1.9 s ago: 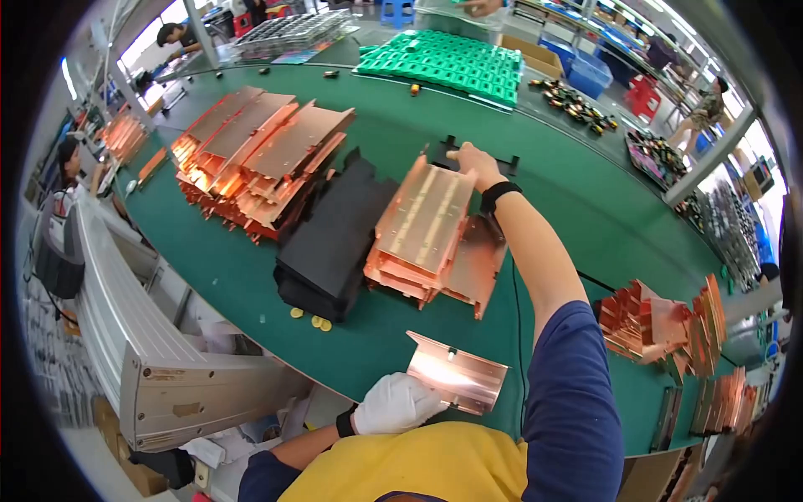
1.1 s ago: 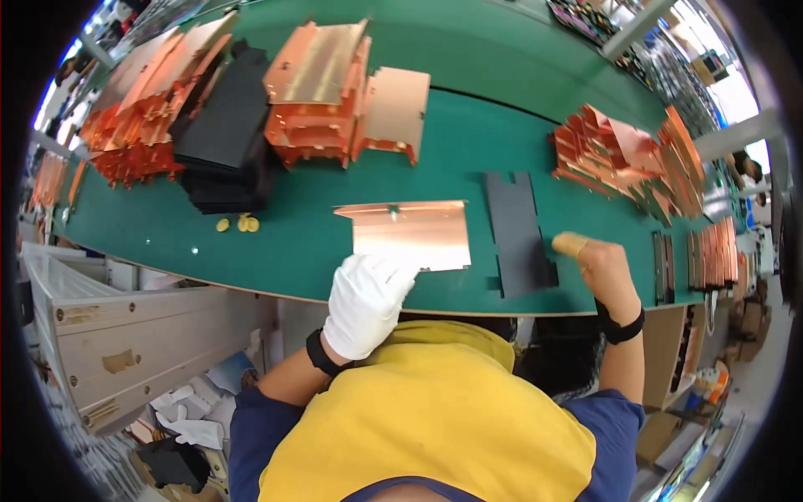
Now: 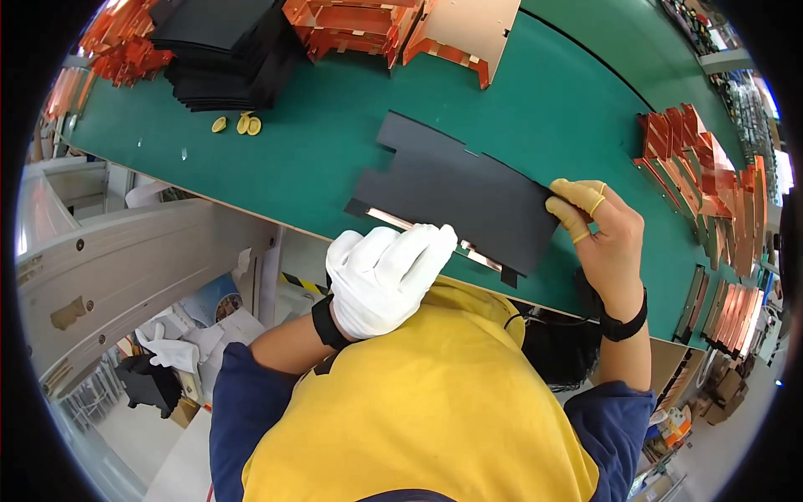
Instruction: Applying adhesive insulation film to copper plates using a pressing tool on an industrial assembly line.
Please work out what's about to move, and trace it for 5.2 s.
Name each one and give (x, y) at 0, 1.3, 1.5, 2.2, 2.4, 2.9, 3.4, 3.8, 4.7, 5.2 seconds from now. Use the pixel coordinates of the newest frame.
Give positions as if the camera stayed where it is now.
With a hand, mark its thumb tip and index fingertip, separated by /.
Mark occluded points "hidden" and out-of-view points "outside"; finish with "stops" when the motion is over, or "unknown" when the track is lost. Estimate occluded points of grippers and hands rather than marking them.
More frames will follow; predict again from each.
copper plate: (474, 255) (465, 253) (465, 252) (466, 251) (468, 251) (461, 250) (463, 204) (453, 202) (575, 280) (669, 341)
black insulation film: (458, 196) (453, 201) (453, 200) (451, 199) (454, 200) (472, 213) (462, 193) (450, 189) (546, 209) (674, 230)
left hand: (421, 253)/(441, 239) (426, 253)/(441, 242) (425, 253)/(441, 241) (429, 248)/(432, 249) (427, 251)/(434, 248) (435, 186)/(427, 173) (415, 190)/(407, 163) (368, 158)/(357, 139) (414, 229)/(443, 181) (646, 265)/(656, 217)
right hand: (555, 204)/(557, 185) (546, 214)/(544, 203) (544, 216)/(544, 203) (550, 214)/(539, 206) (543, 202)/(536, 191) (499, 168)/(507, 164) (534, 182)/(535, 172) (559, 198)/(561, 184) (537, 270)/(611, 170) (646, 369)/(622, 284)

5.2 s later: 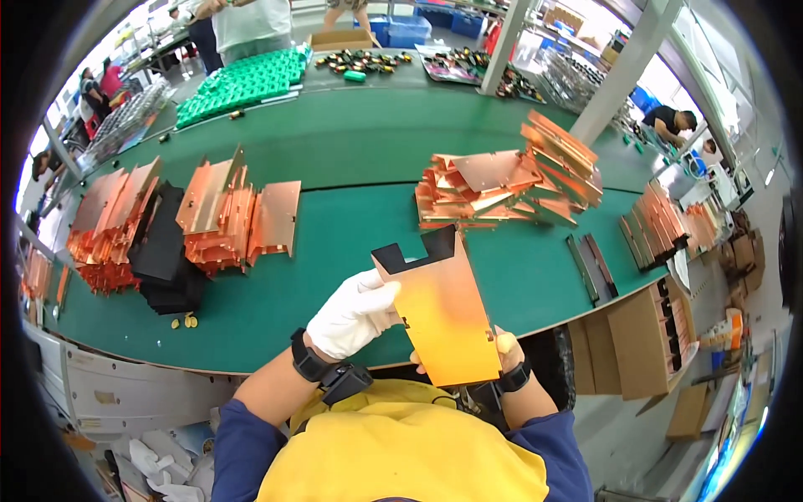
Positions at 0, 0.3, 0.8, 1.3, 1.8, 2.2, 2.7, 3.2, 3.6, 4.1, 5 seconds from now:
copper plate: (443, 314) (438, 279) (613, 261) (596, 263) (570, 264) stops
black insulation film: (420, 251) (409, 222) hidden hidden hidden hidden hidden hidden hidden hidden hidden
copper plate: (276, 220) (276, 220) (276, 220) (276, 220) (279, 211) (363, 277) (340, 323) (345, 329) (346, 329) (350, 317) (339, 327)
tape backing strip: hidden hidden hidden hidden hidden hidden (342, 311) (347, 316) (350, 314) (573, 364) hidden
tape backing strip: hidden hidden hidden hidden hidden hidden hidden hidden hidden (365, 330) (386, 340)
left hand: (390, 289)/(407, 255) (409, 259)/(412, 247) (351, 294)/(354, 273) (286, 311)/(281, 301) (270, 339)/(262, 332) (307, 357)/(301, 347) (358, 361)/(359, 341) (367, 361)/(371, 342) (369, 361)/(371, 341) (370, 363)/(374, 342) (372, 364)/(378, 347)
right hand: (500, 345)/(438, 310) (453, 325)/(470, 262) (602, 287)/(632, 260) (554, 247)/(559, 237) (286, 240)/(292, 234) (361, 243)/(366, 240) (315, 296)/(316, 294) (321, 305)/(317, 305) (324, 306)/(321, 304) (542, 327)/(542, 330) (319, 330)/(315, 323)

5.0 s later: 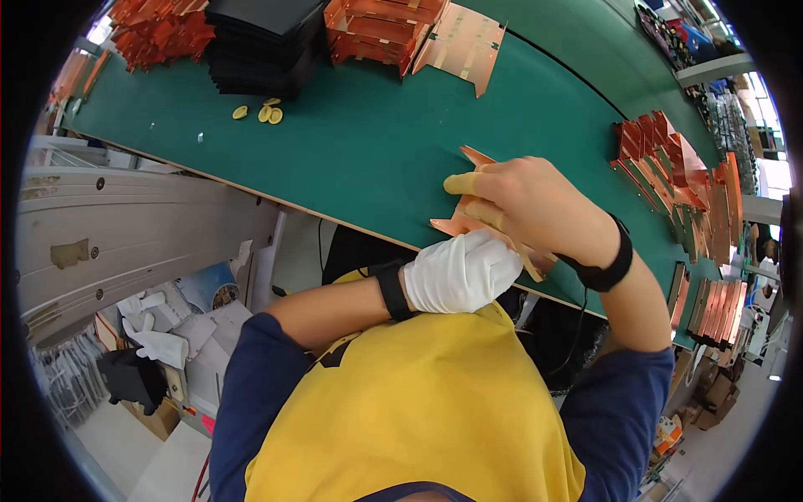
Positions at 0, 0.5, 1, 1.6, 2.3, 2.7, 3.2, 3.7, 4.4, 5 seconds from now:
copper plate: (489, 213) (498, 205) (532, 224) (509, 204) (463, 175) (472, 182) (484, 197) (466, 211) (457, 208) (482, 232)
black insulation film: hidden hidden hidden hidden outside (596, 20) (573, 199) (482, 180) (474, 187) (466, 198)
tape backing strip: (521, 254) (535, 267) (547, 340) hidden hidden hidden hidden hidden hidden hidden
left hand: (496, 274)/(516, 260) (497, 273)/(510, 261) (480, 263)/(511, 251) (479, 245)/(492, 239) (465, 226)/(469, 222) (460, 232)/(474, 225) (442, 252)/(466, 235) (433, 264)/(457, 251) (429, 252)/(458, 235) (430, 252)/(458, 238)
right hand: (473, 207)/(470, 195) (518, 233)/(526, 227) (554, 339)/(558, 345) (605, 290)/(604, 279) (325, 24)/(328, 9) (631, 57)/(631, 35) (602, 239)/(607, 222) (570, 199)/(572, 185) (555, 199)/(558, 191) (547, 202)/(548, 190)

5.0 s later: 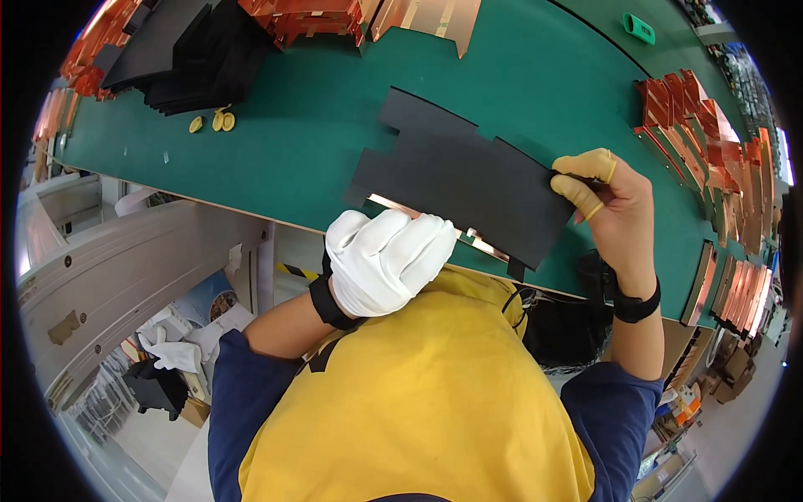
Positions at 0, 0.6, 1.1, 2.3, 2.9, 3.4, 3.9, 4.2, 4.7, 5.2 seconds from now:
copper plate: (467, 236) (464, 241) (461, 241) (461, 241) (462, 239) (466, 236) (479, 197) (483, 194) (471, 182) (473, 182)
black insulation film: (459, 179) (449, 183) (448, 184) (451, 185) (449, 178) (461, 182) (490, 200) (496, 201) (471, 182) (473, 182)
left hand: (421, 245)/(450, 231) (430, 237)/(453, 216) (427, 239)/(450, 220) (424, 239)/(450, 221) (429, 238)/(430, 234) (429, 238)/(429, 233) (455, 199)/(432, 166) (464, 193)/(440, 157) (415, 184)/(397, 150) (414, 181)/(397, 172)
right hand: (558, 182)/(560, 167) (541, 197)/(545, 180) (541, 200)/(544, 187) (533, 197)/(534, 187) (530, 213)/(531, 207) (547, 190)/(553, 177) (515, 160)/(526, 160) (497, 147)/(509, 145) (539, 190)/(550, 180) (564, 214)/(557, 186)

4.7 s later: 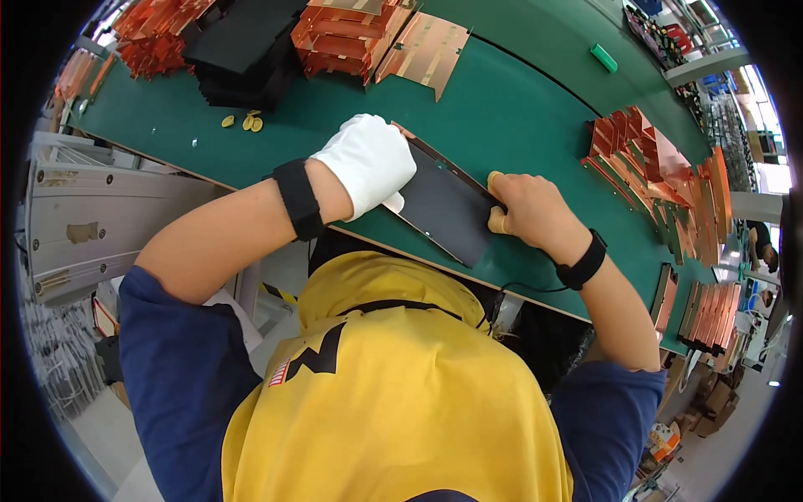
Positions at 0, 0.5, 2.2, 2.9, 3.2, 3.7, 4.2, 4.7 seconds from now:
copper plate: (439, 198) (440, 195) (476, 295) (474, 298) (472, 295) (469, 306) (471, 325) (475, 277)
black insulation film: (439, 198) (440, 195) (491, 340) (518, 279) (514, 290) (498, 314) (496, 328) (527, 281)
left hand: (394, 196)/(383, 167) (393, 190)/(381, 182) (462, 335)/(518, 225) (452, 335)/(521, 233) (460, 313)/(519, 247) (447, 341)/(517, 271) (453, 342)/(530, 291) (435, 331)/(494, 239)
right hand: (496, 208)/(506, 200) (516, 226)/(510, 204) (487, 328)/(491, 320) (488, 340)/(483, 334) (493, 336)/(493, 332) (493, 335)/(499, 333) (500, 317)/(515, 295) (532, 273)/(531, 246)

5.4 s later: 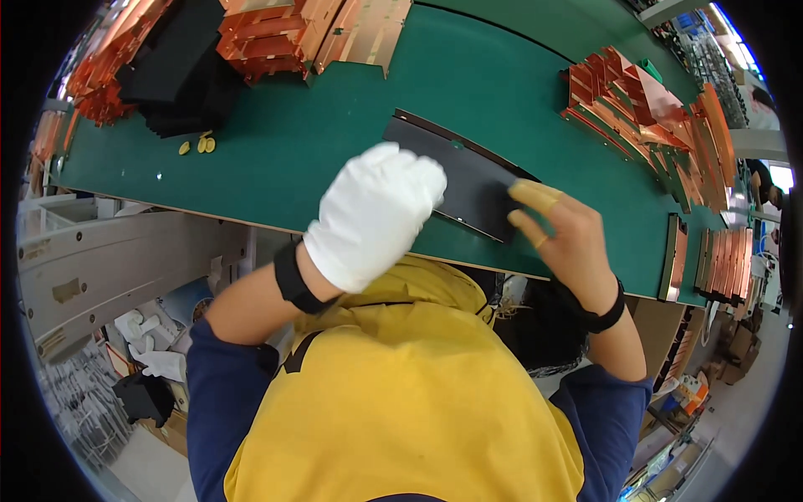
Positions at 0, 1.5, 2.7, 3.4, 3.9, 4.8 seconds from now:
copper plate: (462, 178) (449, 181) (447, 175) (693, 279) (691, 267) (691, 267)
black insulation film: (462, 178) (450, 184) (447, 175) (693, 279) (691, 267) (691, 267)
copper plate: (366, 31) (366, 31) (366, 31) (366, 31) (366, 31) (407, 129)
left hand: (426, 212)/(422, 189) (422, 160)/(428, 152) (342, 145)/(333, 140) (376, 186)/(377, 171) (338, 179)/(338, 164) (393, 187)/(403, 170)
right hand: (514, 221)/(525, 183) (495, 192)/(482, 181) (494, 214)/(503, 152) (674, 290)/(712, 293) (603, 71)/(604, 75) (508, 189)/(503, 207)

